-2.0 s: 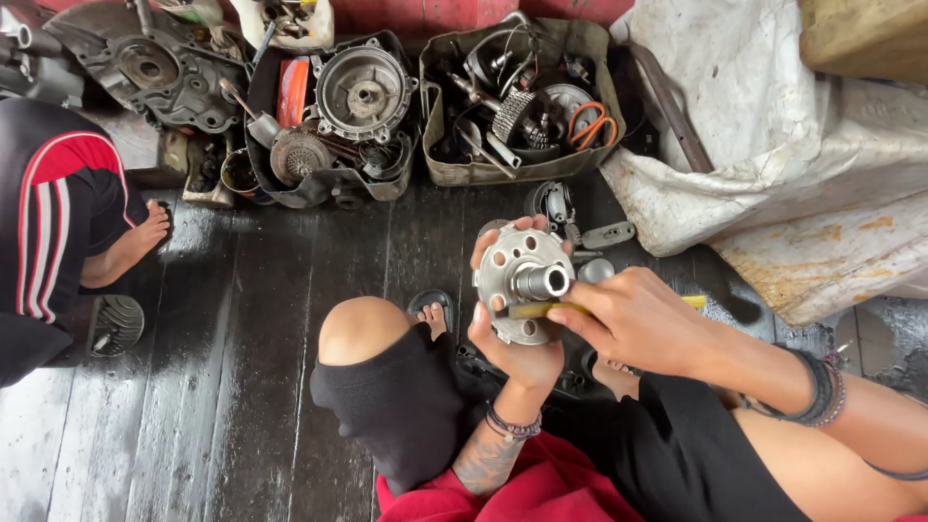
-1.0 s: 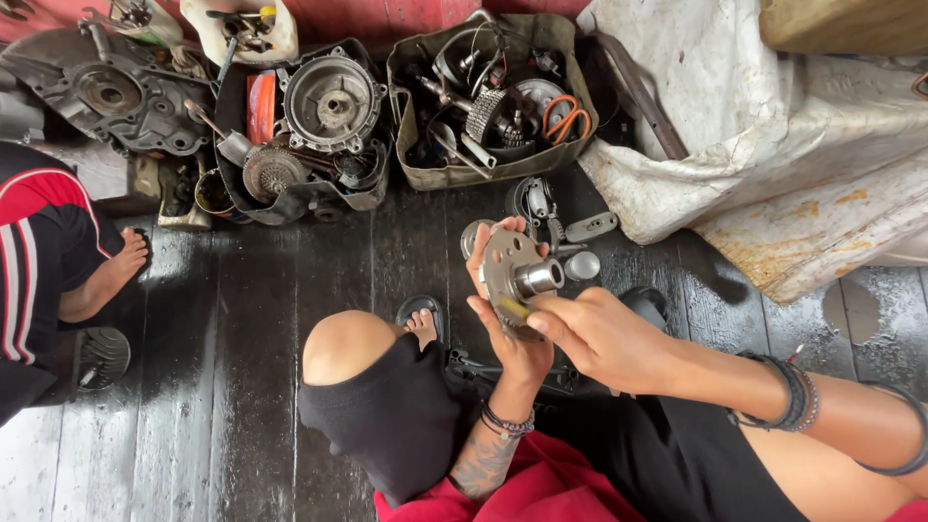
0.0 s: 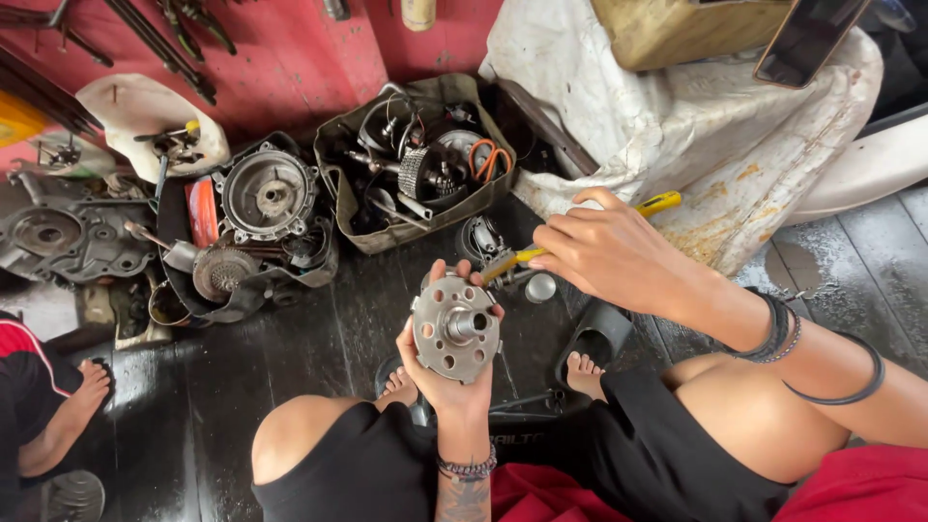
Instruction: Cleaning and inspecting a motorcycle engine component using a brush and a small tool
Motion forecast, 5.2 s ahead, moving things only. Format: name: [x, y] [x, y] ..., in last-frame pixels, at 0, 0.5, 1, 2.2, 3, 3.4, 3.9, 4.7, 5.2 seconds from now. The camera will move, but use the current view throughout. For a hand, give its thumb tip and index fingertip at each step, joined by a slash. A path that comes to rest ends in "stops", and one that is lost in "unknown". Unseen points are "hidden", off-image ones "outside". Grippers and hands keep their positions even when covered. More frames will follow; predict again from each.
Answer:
perforated metal disc with hub: [457, 328] [489, 346] [448, 344] [365, 371] [361, 370] [353, 387] [324, 429] [339, 432] [286, 423]
yellow-handled wire brush: [580, 235] [531, 268] [483, 253] [428, 304] [436, 257] [424, 274] [396, 299] [366, 316] [343, 320]
left hand: [408, 319]/[437, 266] [467, 325]/[497, 275] [400, 316]/[454, 281] [296, 419]/[344, 297] [339, 414]/[343, 302] [342, 439]/[338, 327] [344, 495]/[299, 393] [304, 521]/[313, 372] [271, 515]/[284, 360]
right hand: [535, 261]/[544, 245] [492, 338]/[511, 295] [447, 328]/[479, 275] [436, 310]/[410, 304] [427, 287]/[427, 274] [394, 341]/[431, 316] [374, 363]/[410, 336] [339, 372]/[380, 350] [331, 447]/[355, 372]

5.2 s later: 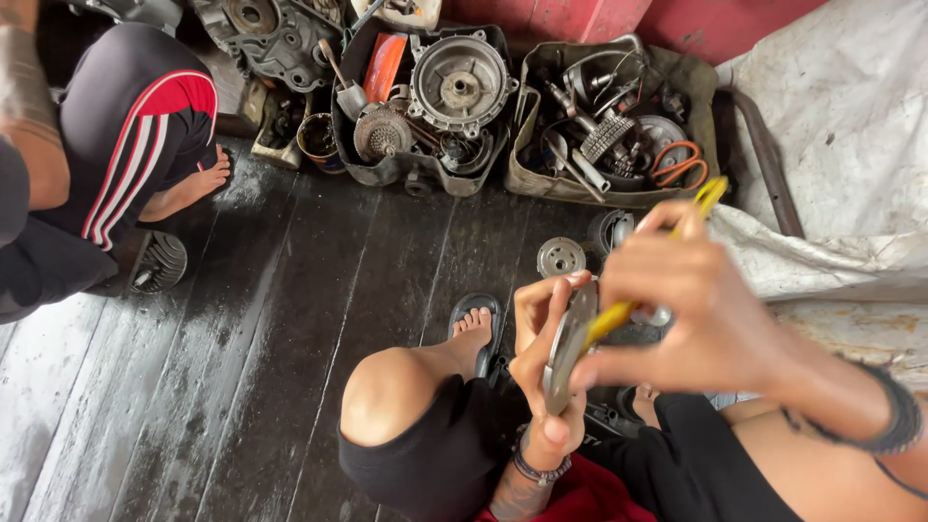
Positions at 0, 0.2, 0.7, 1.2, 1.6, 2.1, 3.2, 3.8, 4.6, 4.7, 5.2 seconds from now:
perforated metal disc with hub: [568, 348] [576, 336] [598, 337] [593, 359] [578, 357] [578, 356] [630, 366] [686, 408] [660, 344] [655, 337] [659, 353]
yellow-handled wire brush: [642, 276] [665, 248] [674, 264] [690, 287] [687, 260] [682, 270] [762, 340] [854, 395] [774, 373] [754, 371] [668, 373]
left hand: [548, 433]/[564, 281] [539, 415]/[578, 265] [544, 381]/[626, 261] [538, 409]/[623, 282] [519, 451]/[596, 276] [529, 452]/[599, 274] [583, 376]/[627, 288] [622, 416]/[678, 332] [606, 360]/[640, 254] [594, 349]/[637, 255] [633, 359]/[679, 285]
right hand: [565, 387]/[617, 330] [576, 359]/[634, 306] [600, 375]/[644, 311] [601, 388]/[662, 327] [591, 353]/[661, 310] [592, 387]/[647, 324] [706, 342]/[704, 322] [789, 383]/[786, 370] [755, 376]/[743, 350] [756, 382]/[746, 357] [664, 376]/[668, 343]

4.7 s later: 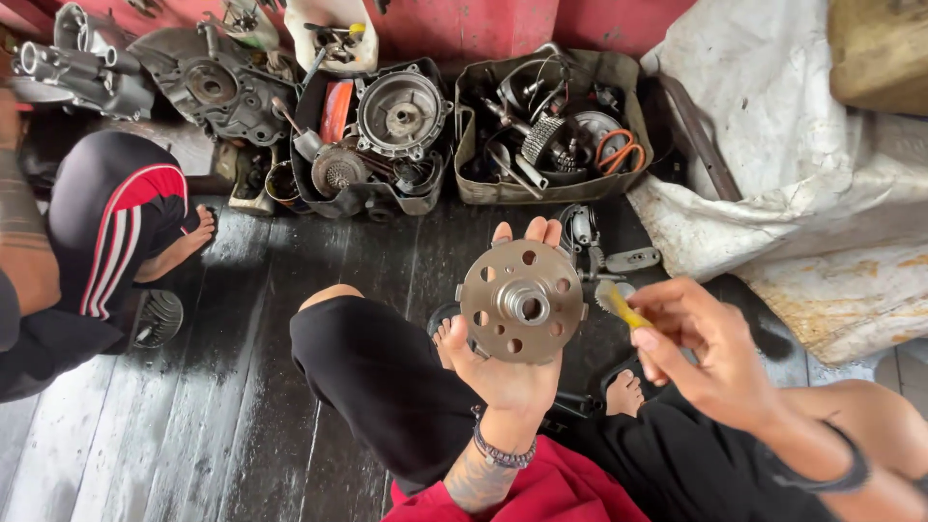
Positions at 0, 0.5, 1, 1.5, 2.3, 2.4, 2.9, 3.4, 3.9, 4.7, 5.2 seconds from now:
perforated metal disc with hub: [522, 300] [528, 314] [590, 302] [612, 220] [606, 209] [588, 238] [561, 347] [521, 324] [540, 260] [543, 343] [555, 388]
yellow-handled wire brush: [638, 322] [576, 339] [627, 340] [638, 279] [626, 296] [619, 321] [613, 349] [574, 363] [584, 283] [599, 344] [595, 405]
left hand: [459, 317]/[504, 231] [496, 321]/[548, 252] [568, 308]/[620, 247] [591, 212]/[637, 176] [594, 200]/[628, 172] [562, 222]/[606, 188] [532, 363]/[580, 279] [484, 335]/[536, 253] [508, 259]/[556, 204] [513, 350]/[560, 279] [525, 401]/[570, 318]
right hand: [638, 332]/[631, 311] [575, 343]/[571, 311] [623, 341]/[626, 310] [634, 284]/[635, 256] [618, 296]/[614, 276] [611, 316]/[601, 295] [608, 354]/[610, 318] [564, 365]/[557, 338] [584, 294]/[579, 263] [593, 348]/[590, 313] [589, 407]/[588, 375]

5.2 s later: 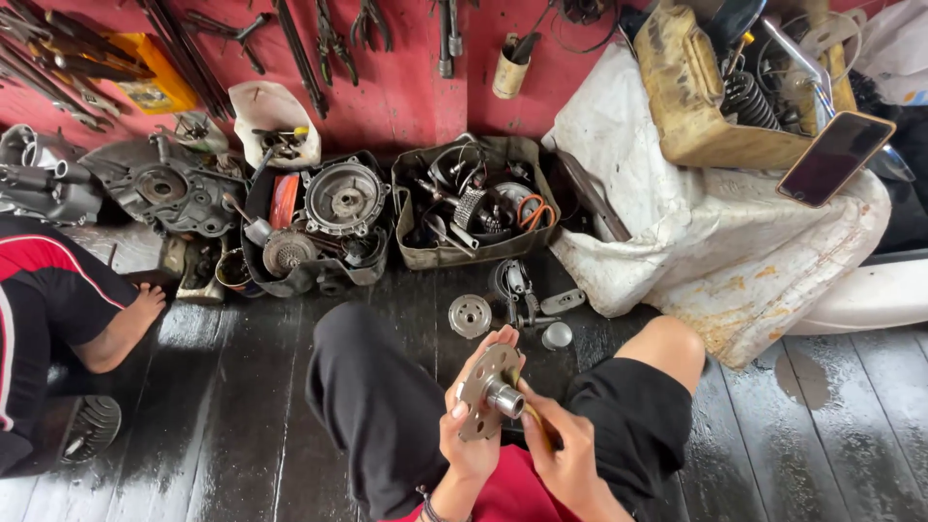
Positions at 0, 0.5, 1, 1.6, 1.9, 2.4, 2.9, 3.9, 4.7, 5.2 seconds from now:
perforated metal disc with hub: [490, 391] [474, 407] [450, 434] [444, 423] [437, 435] [464, 371] [465, 370] [477, 363] [472, 383] [462, 380]
yellow-handled wire brush: [532, 412] [521, 427] [501, 425] [503, 448] [496, 478] [541, 417] [520, 435] [509, 431] [498, 430] [494, 434]
left hand: [465, 403]/[496, 336] [448, 422]/[477, 354] [419, 457]/[449, 373] [417, 444]/[437, 362] [406, 462]/[432, 374] [419, 352]/[457, 312] [421, 362]/[458, 320] [450, 365]/[470, 310] [446, 393]/[469, 332] [436, 395]/[471, 341]
right hand: [528, 415]/[522, 388] [515, 427]/[510, 398] [500, 425]/[490, 394] [498, 441]/[487, 419] [488, 472]/[481, 448] [517, 416]/[505, 400] [498, 432]/[507, 446] [499, 427]/[492, 426] [490, 428]/[490, 421] [485, 421]/[483, 419]

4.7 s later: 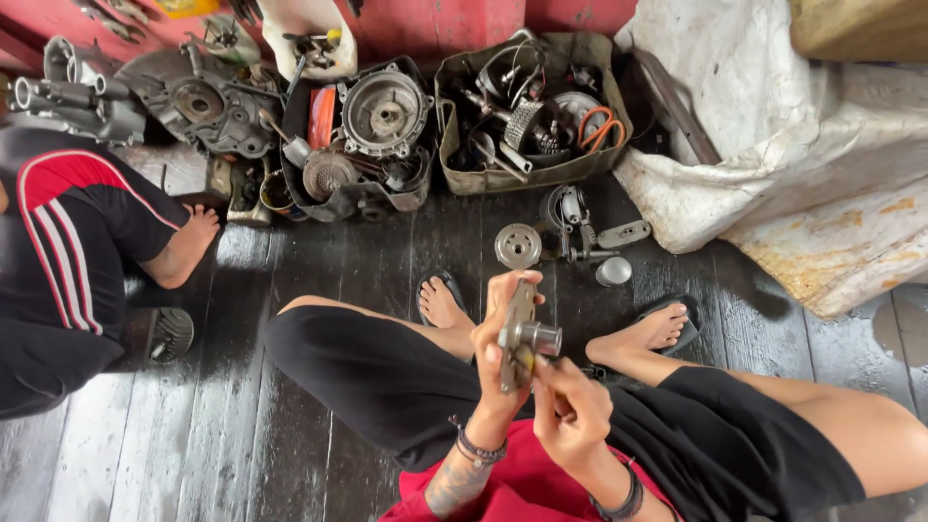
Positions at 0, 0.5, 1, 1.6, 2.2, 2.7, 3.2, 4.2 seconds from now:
perforated metal disc with hub: [522, 335] [511, 330] [514, 324] [525, 330] [522, 329] [496, 323] [505, 331] [491, 317]
yellow-handled wire brush: [547, 380] [542, 383] [552, 378] [555, 366] [549, 355] [533, 394] [539, 379] [521, 383]
left hand: [492, 346]/[520, 276] [480, 347]/[522, 285] [504, 352]/[504, 282] [510, 350]/[518, 286] [505, 341]/[518, 278] [481, 337]/[484, 274] [490, 356]/[505, 282] [476, 333]/[479, 262]
right hand: [539, 377]/[539, 369] [533, 370]/[531, 367] [540, 366]/[539, 369] [548, 369]/[536, 346] [545, 361]/[536, 337] [524, 387]/[513, 365] [531, 376]/[528, 355] [522, 387]/[507, 368]

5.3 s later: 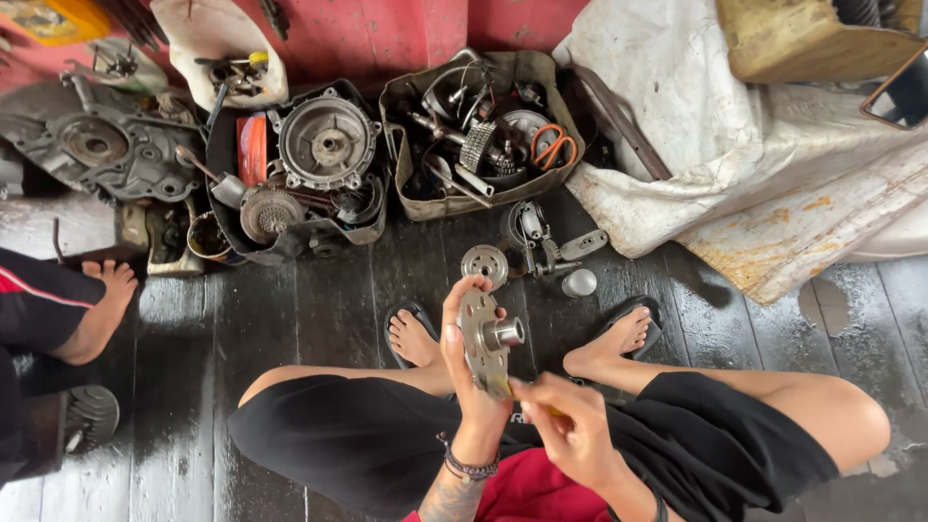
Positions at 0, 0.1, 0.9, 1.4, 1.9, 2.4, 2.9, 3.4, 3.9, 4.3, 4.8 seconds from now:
perforated metal disc with hub: [486, 341] [482, 343] [430, 381] [470, 358] [491, 372] [421, 409] [478, 403] [457, 421] [468, 415] [461, 416] [477, 413]
yellow-handled wire brush: [542, 406] [530, 390] [479, 406] [530, 407] [543, 393] [503, 434] [544, 405] [537, 447] [544, 444] [538, 436] [546, 430]
left hand: [456, 329]/[484, 287] [447, 333]/[474, 288] [392, 389]/[418, 329] [446, 350]/[458, 306] [463, 363]/[487, 315] [387, 417]/[410, 349] [452, 392]/[472, 333] [424, 421]/[445, 352] [437, 408]/[461, 344] [430, 404]/[448, 351] [443, 405]/[464, 349]
right hand: [523, 396]/[515, 393] [517, 386]/[504, 382] [478, 403]/[481, 418] [522, 408]/[511, 396] [529, 388]/[519, 376] [495, 431]/[488, 426] [530, 400]/[523, 393] [524, 448]/[523, 446] [528, 440]/[523, 441] [520, 434]/[519, 436] [531, 429]/[523, 419]

